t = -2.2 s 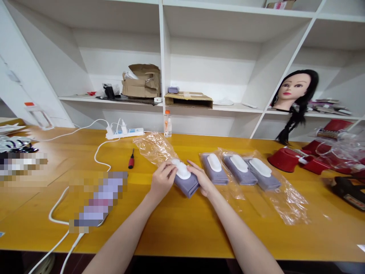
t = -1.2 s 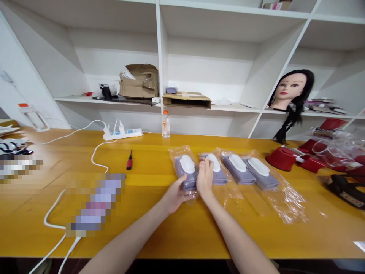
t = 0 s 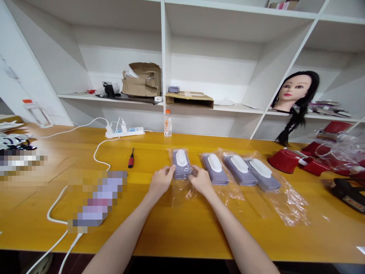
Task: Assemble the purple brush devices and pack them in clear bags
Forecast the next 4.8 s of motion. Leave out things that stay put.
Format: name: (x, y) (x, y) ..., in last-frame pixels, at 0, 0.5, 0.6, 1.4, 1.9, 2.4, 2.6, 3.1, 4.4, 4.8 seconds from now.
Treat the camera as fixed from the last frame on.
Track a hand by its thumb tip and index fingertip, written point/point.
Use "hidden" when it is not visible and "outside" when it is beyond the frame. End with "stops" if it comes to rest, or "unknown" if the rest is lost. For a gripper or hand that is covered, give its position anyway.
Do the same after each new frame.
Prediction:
purple brush body: (181, 164) (181, 164) (181, 164) (181, 164) (181, 164) (181, 164) (181, 164) (181, 164) (171, 160) (162, 155)
clear plastic bag: (182, 177) (181, 174) (181, 174) (181, 174) (181, 174) (181, 174) (181, 174) (181, 174) (173, 178) (166, 167)
white oval brush pad: (181, 158) (180, 158) (180, 158) (180, 158) (180, 158) (180, 158) (180, 158) (180, 158) (171, 153) (160, 149)
left hand: (175, 167)/(174, 172) (174, 165)/(171, 158) (178, 170)/(173, 159) (179, 181)/(173, 164) (180, 181)/(173, 164) (179, 181)/(173, 164) (180, 181)/(173, 164) (180, 181)/(175, 163) (168, 160)/(171, 159) (159, 156)/(162, 154)
right hand: (191, 176)/(188, 166) (197, 169)/(195, 152) (192, 170)/(193, 155) (187, 183)/(190, 166) (186, 183)/(190, 166) (186, 182)/(190, 166) (186, 183)/(190, 166) (186, 182)/(191, 166) (184, 173)/(181, 161) (186, 178)/(184, 160)

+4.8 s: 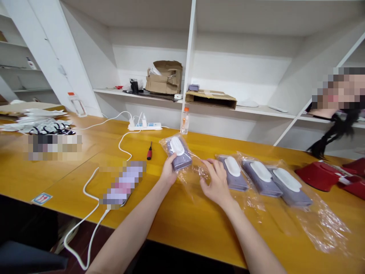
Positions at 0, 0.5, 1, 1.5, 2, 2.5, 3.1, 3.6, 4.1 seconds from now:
purple brush body: (179, 152) (180, 154) (175, 151) (186, 156) (201, 167) (230, 153) (215, 156) (200, 161) (191, 174)
clear plastic bag: (185, 164) (188, 165) (185, 161) (181, 150) (169, 155) (186, 167) (176, 153) (171, 152) (171, 152)
white oval brush pad: (177, 146) (179, 148) (173, 145) (188, 154) (199, 163) (236, 148) (217, 151) (200, 156) (190, 171)
translucent roller cap: hidden hidden hidden hidden (182, 161) (214, 139) (200, 143) (185, 147) (183, 152)
left hand: (177, 153)/(179, 151) (177, 154)/(180, 153) (173, 152)/(176, 149) (181, 154)/(176, 146) (167, 152)/(163, 147) (178, 158)/(170, 151) (189, 168)/(184, 160) (186, 159)/(186, 153) (183, 155)/(182, 153)
right hand: (204, 178)/(202, 159) (208, 170)/(204, 171) (199, 184)/(193, 184) (197, 170)/(195, 170) (216, 164)/(218, 165) (249, 159)/(248, 157) (233, 159)/(233, 157) (215, 165)/(215, 165) (195, 191)/(193, 182)

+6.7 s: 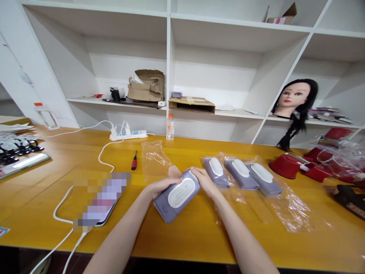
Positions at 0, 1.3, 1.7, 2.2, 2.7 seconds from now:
purple brush body: (177, 196) (175, 207) (167, 191) (167, 188) (168, 184)
white oval brush pad: (181, 193) (179, 200) (167, 184) (167, 181) (168, 178)
purple end cap with rod: (163, 211) (162, 225) (159, 211) (162, 207) (164, 204)
left hand: (182, 178)/(183, 185) (188, 178)/(188, 185) (172, 163)/(175, 173) unknown
right hand: (191, 166)/(186, 173) (186, 175)/(187, 181) (195, 161)/(193, 168) (163, 170)/(162, 170) (185, 169)/(182, 171)

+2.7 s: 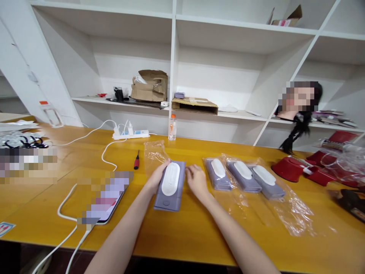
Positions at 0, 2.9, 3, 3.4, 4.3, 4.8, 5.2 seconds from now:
purple brush body: (171, 185) (179, 176) (179, 176) (133, 158) (180, 170) (183, 173) (183, 174)
white oval brush pad: (171, 179) (188, 165) (188, 165) (177, 154) (165, 163) stops
purple end cap with rod: (167, 204) hidden hidden hidden (182, 188) (185, 194) (186, 196)
left hand: (172, 160)/(175, 167) (178, 166)/(184, 165) (177, 165)/(184, 165) (121, 159)/(130, 148) (171, 161)/(184, 162) (172, 165)/(188, 164) (173, 165)/(186, 163)
right hand: (188, 170)/(184, 171) (185, 168)/(187, 169) (185, 167)/(187, 168) (175, 157)/(178, 155) (186, 176)/(184, 171) (185, 197)/(181, 190) (185, 198)/(185, 190)

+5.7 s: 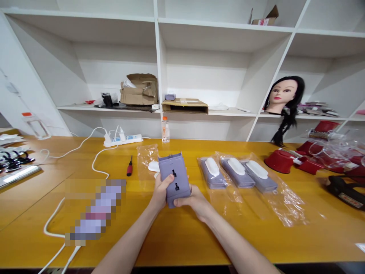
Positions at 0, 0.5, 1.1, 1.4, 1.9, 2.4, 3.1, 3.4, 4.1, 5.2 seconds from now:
purple brush body: (175, 177) (173, 175) (171, 177) (173, 176) (171, 176) (146, 165) (143, 168) (141, 169) (146, 177) (140, 174)
purple end cap with rod: (179, 199) (179, 198) (174, 197) (174, 197) (177, 196) (180, 196) (191, 173) (182, 167) (179, 169) (177, 172)
left hand: (175, 173)/(176, 165) (172, 167)/(178, 169) (169, 166)/(178, 171) (170, 166)/(180, 169) (174, 171)/(176, 168) (152, 162)/(158, 159) unknown
right hand: (174, 204)/(174, 192) (175, 205)/(173, 189) (173, 205)/(173, 193) (177, 202)/(174, 192) (168, 205)/(176, 180) (171, 204)/(176, 190) (184, 171)/(190, 167) (177, 169)/(186, 162) (176, 168)/(183, 164) (208, 175)/(217, 163)

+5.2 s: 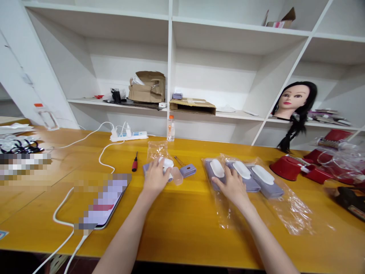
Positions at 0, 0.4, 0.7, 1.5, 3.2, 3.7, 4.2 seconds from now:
purple brush body: (147, 170) (153, 175) stops
purple brush device with white pad: (217, 172) (218, 171) (214, 173) (201, 164) (205, 183) (180, 174) (182, 175)
clear plastic bag: (225, 200) (227, 194) (225, 193) (214, 185) (219, 178) stops
left hand: (170, 168)/(166, 159) (200, 193)/(204, 187) (206, 177)/(210, 181) (196, 165)/(201, 162) (198, 165)/(200, 164) (173, 160)/(176, 157) (174, 161)/(178, 158)
right hand: (214, 176)/(222, 165) (217, 178)/(226, 168) (215, 178)/(222, 171) (220, 206)/(218, 195) (210, 198)/(207, 191) (180, 195)/(180, 188) (182, 196)/(181, 189)

